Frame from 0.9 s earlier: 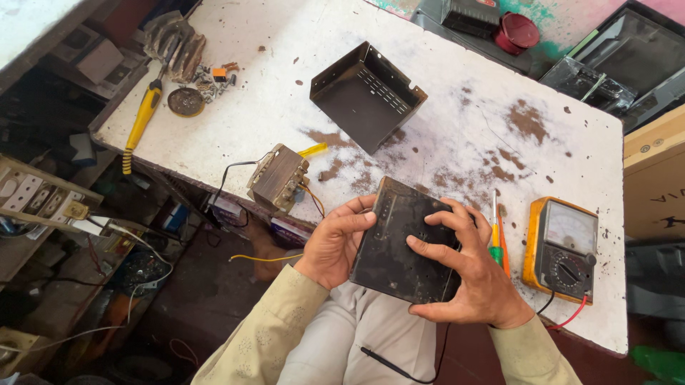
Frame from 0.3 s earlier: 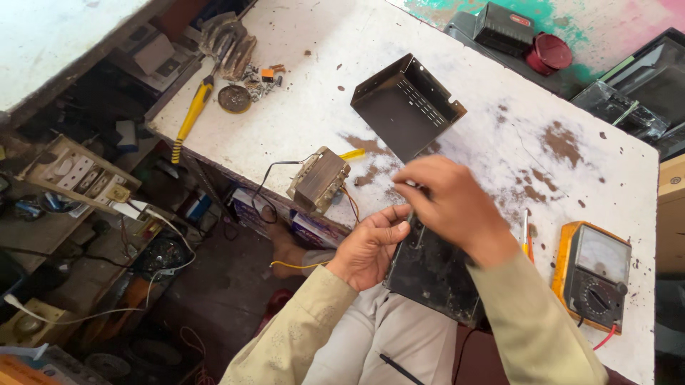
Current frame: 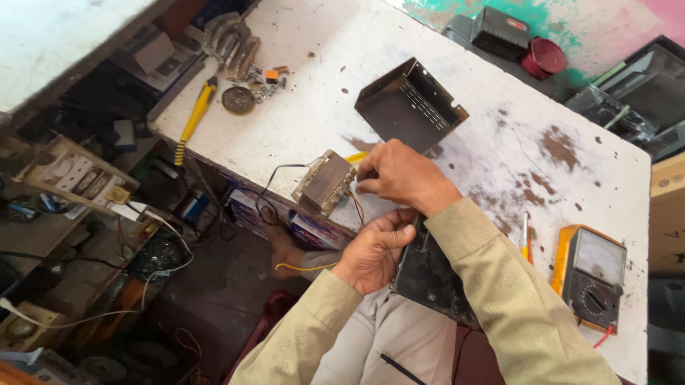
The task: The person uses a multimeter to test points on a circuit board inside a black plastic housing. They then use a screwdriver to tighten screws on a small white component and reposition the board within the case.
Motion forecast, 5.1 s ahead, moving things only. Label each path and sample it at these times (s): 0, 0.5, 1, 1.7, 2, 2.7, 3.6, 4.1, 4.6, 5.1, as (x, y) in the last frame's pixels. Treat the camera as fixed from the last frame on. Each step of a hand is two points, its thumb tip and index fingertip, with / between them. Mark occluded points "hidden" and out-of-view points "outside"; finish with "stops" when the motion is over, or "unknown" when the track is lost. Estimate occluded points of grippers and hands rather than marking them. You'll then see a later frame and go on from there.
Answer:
black housing with scuffed flat base: (437, 273) (446, 262) (443, 260) (440, 259) (428, 258) (433, 259) (431, 254) (429, 252) (431, 245) (436, 247)
green and yellow screwdriver: (526, 250) (526, 250) (526, 250) (526, 250) (526, 250) (526, 250) (518, 257) (499, 255) (438, 239) (429, 259)
left hand: (412, 228)/(423, 210) (411, 229)/(425, 212) (408, 225)/(421, 210) (405, 224)/(419, 208) (390, 227)/(406, 211) (393, 224)/(410, 210) (395, 225)/(397, 188) (389, 218)/(406, 215) (402, 213)/(408, 209) (397, 198)/(406, 209)
right hand: (360, 187)/(361, 176) (442, 219)/(434, 210) (424, 243)/(421, 226) (436, 242)/(434, 241) (406, 236)/(417, 236) (411, 240)/(419, 235) (502, 276)/(521, 279) (501, 280)/(496, 276) (428, 251)/(438, 245) (423, 296)/(435, 289)

